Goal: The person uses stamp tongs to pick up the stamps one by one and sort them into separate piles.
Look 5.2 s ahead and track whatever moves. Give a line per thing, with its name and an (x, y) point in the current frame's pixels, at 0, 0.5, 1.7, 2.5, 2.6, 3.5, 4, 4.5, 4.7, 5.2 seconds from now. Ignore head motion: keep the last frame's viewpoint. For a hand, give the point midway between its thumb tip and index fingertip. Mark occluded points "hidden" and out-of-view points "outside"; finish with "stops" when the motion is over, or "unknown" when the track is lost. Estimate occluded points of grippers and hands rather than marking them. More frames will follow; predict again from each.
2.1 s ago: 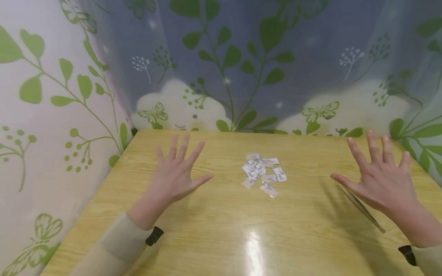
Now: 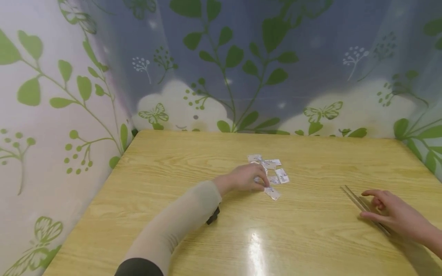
metal stamp tongs: (365, 209) (364, 206) (343, 183) (307, 185) (304, 187) (296, 193) (295, 193) (298, 193) (303, 191) (295, 202)
small pale postage stamp: (273, 193) (273, 193) (273, 193) (273, 193) (273, 193) (272, 194) (272, 193) (274, 192) (277, 190) (271, 205)
right hand: (353, 201) (352, 201) (335, 182) (301, 184) (298, 185) (291, 190) (290, 191) (293, 190) (298, 189) (291, 199)

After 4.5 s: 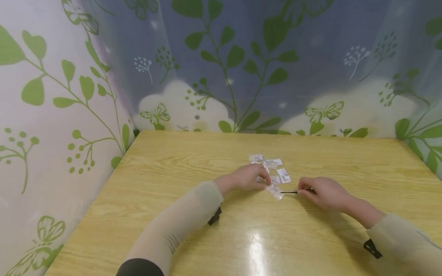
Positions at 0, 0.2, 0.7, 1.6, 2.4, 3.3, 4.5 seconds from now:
metal stamp tongs: (300, 192) (304, 191) (297, 202) (294, 198) (294, 196) (291, 195) (308, 190)
small pale postage stamp: (276, 192) (279, 190) (273, 205) (274, 203) (273, 202) (273, 201) (285, 189)
left hand: (265, 183) (266, 180) (268, 194) (265, 200) (266, 201) (265, 195) (253, 178)
right hand: (294, 190) (299, 189) (293, 199) (290, 196) (290, 194) (287, 194) (304, 190)

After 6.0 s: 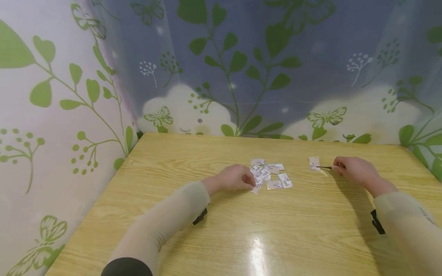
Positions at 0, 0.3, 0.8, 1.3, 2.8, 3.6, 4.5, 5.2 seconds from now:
metal stamp tongs: (333, 168) (333, 167) (332, 172) (293, 185) (278, 181) (279, 184) (278, 184) (282, 190)
right hand: (328, 168) (328, 167) (327, 172) (291, 185) (276, 183) (277, 183) (276, 183) (280, 189)

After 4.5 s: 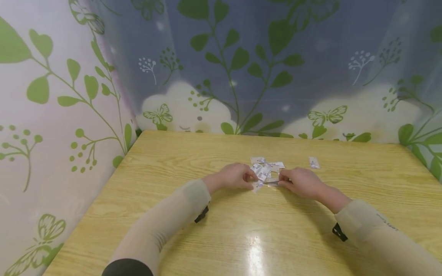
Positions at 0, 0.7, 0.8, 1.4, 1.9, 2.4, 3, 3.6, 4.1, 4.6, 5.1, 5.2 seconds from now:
metal stamp tongs: (278, 182) (282, 188) (283, 190) (284, 191) (285, 198) (281, 191) (284, 197) (283, 200) (282, 199) (280, 195) (284, 195) (289, 193)
small pale postage stamp: (258, 186) (259, 193) (260, 194) (261, 195) (263, 195) (263, 196) (262, 199) (262, 199) (262, 199) (262, 199) (264, 197) (268, 195)
left hand: (254, 182) (254, 182) (254, 182) (255, 195) (256, 194) (256, 194) (254, 192) (256, 192) (257, 194) (257, 195) (259, 190) (260, 186)
right hand: (277, 182) (281, 187) (282, 188) (282, 190) (283, 197) (279, 190) (282, 196) (282, 199) (280, 198) (278, 194) (282, 193) (287, 191)

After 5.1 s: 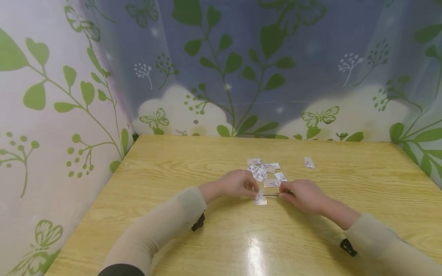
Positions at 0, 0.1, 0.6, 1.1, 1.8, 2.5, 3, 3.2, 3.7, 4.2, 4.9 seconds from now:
metal stamp tongs: (280, 195) (284, 193) (309, 184) (331, 175) (327, 178) (329, 177) (326, 179) (325, 180) (332, 187) (330, 190) (324, 186)
small pale postage stamp: (260, 198) (264, 196) (286, 185) (307, 179) (305, 183) stops
left hand: (255, 191) (256, 187) (256, 174) (255, 176) (254, 176) (288, 177) (294, 183) stops
right hand: (278, 193) (282, 191) (306, 183) (325, 175) (321, 178) (323, 176) (320, 178) (319, 179) (325, 186) (324, 189) (319, 184)

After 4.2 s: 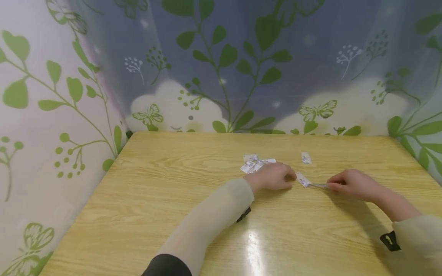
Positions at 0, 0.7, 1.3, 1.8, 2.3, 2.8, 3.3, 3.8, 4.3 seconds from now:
metal stamp tongs: (327, 186) (322, 182) (327, 178) (330, 167) (329, 169) (326, 171) (329, 171) (294, 169) (280, 171)
small pale postage stamp: (303, 179) (302, 181) (305, 176) (308, 165) (308, 165) (307, 166) (306, 166) hidden hidden
left hand: (290, 180) (290, 180) (283, 170) (253, 167) (250, 170) stops
right hand: (321, 185) (316, 181) (322, 176) (324, 168) (323, 171) (320, 172) (323, 171) (290, 169) (277, 172)

